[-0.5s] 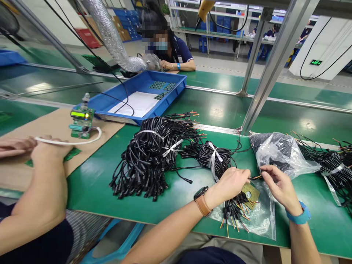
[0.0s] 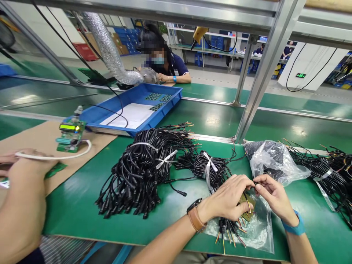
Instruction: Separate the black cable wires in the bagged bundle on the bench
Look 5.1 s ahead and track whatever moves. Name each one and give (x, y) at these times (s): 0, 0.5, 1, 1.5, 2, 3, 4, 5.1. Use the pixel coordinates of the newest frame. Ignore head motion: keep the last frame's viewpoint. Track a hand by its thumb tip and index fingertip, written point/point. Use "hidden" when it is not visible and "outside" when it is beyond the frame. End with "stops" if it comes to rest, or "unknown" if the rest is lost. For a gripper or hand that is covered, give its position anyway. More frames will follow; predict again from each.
black cable with stripped wire ends: (250, 185) (245, 187) (248, 186) (247, 185) (248, 186) (243, 185) stops
small black rubber grommet: (255, 183) (249, 188) (252, 185) (251, 186) (251, 186) (245, 185) stops
left hand: (250, 204)/(253, 191) (241, 188)/(243, 190) (246, 186)/(246, 192) (246, 184)/(247, 189) (247, 185)/(246, 191) (239, 184)/(241, 189) stops
right hand: (256, 185)/(254, 182) (252, 190)/(249, 186) (253, 186)/(251, 183) (253, 187)/(251, 185) (253, 187)/(251, 185) (247, 189)/(244, 189) (246, 190)/(244, 190) (247, 189)/(247, 191)

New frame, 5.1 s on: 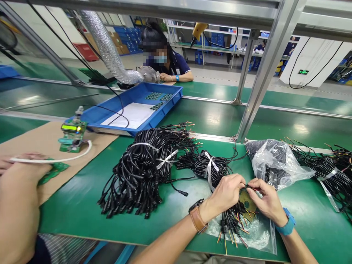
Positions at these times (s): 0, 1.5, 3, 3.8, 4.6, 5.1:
left hand: (241, 184)/(244, 190) (242, 183)/(244, 187) (245, 167)/(247, 165) (245, 194)/(244, 196) (241, 192)/(238, 195) (240, 191)/(240, 193)
right hand: (249, 189)/(249, 191) (248, 189)/(248, 189) (264, 175)/(262, 174) (264, 176)/(263, 176) (265, 178)/(265, 174) (251, 187)/(251, 192)

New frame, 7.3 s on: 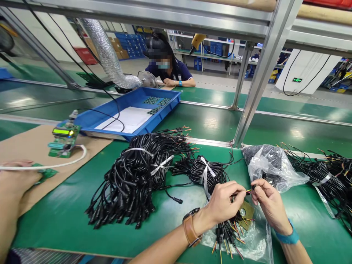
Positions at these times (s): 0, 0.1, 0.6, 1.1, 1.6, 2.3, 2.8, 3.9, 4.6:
small black rubber grommet: (253, 189) (251, 190) (249, 190) (249, 191) (247, 192) (248, 192) (244, 193) stops
left hand: (243, 192)/(246, 197) (242, 191)/(244, 196) (242, 192)/(246, 189) (244, 192)/(247, 195) (242, 192)/(244, 196) (238, 196)/(240, 196) (241, 192)/(241, 197) (238, 191)/(241, 195) (235, 192)/(238, 199)
right hand: (255, 187)/(251, 186) (254, 188)/(250, 186) (251, 191)/(248, 188) (251, 192)/(248, 189) (250, 195)/(245, 191) (250, 194)/(245, 191) (246, 196)/(243, 192) (246, 195)/(243, 193) (243, 197)/(241, 197)

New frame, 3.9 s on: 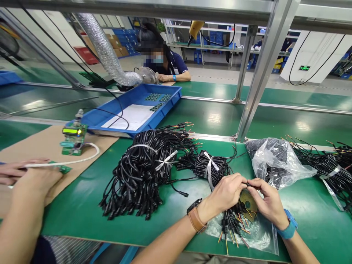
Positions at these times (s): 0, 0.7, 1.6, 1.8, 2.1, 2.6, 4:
black cable with stripped wire ends: (246, 183) (244, 185) (243, 187) (245, 184) (244, 186) (243, 188) (236, 196)
left hand: (242, 185)/(245, 188) (239, 185)/(242, 192) (239, 186)/(242, 192) (241, 185)/(245, 188) (239, 185)/(243, 191) (239, 187)/(241, 193) (242, 197)/(242, 198)
right hand: (249, 189)/(246, 186) (247, 191)/(245, 190) (246, 191)/(244, 191) (247, 190)/(246, 189) (247, 191)/(247, 190) (245, 192)/(245, 192) (270, 175)/(266, 175)

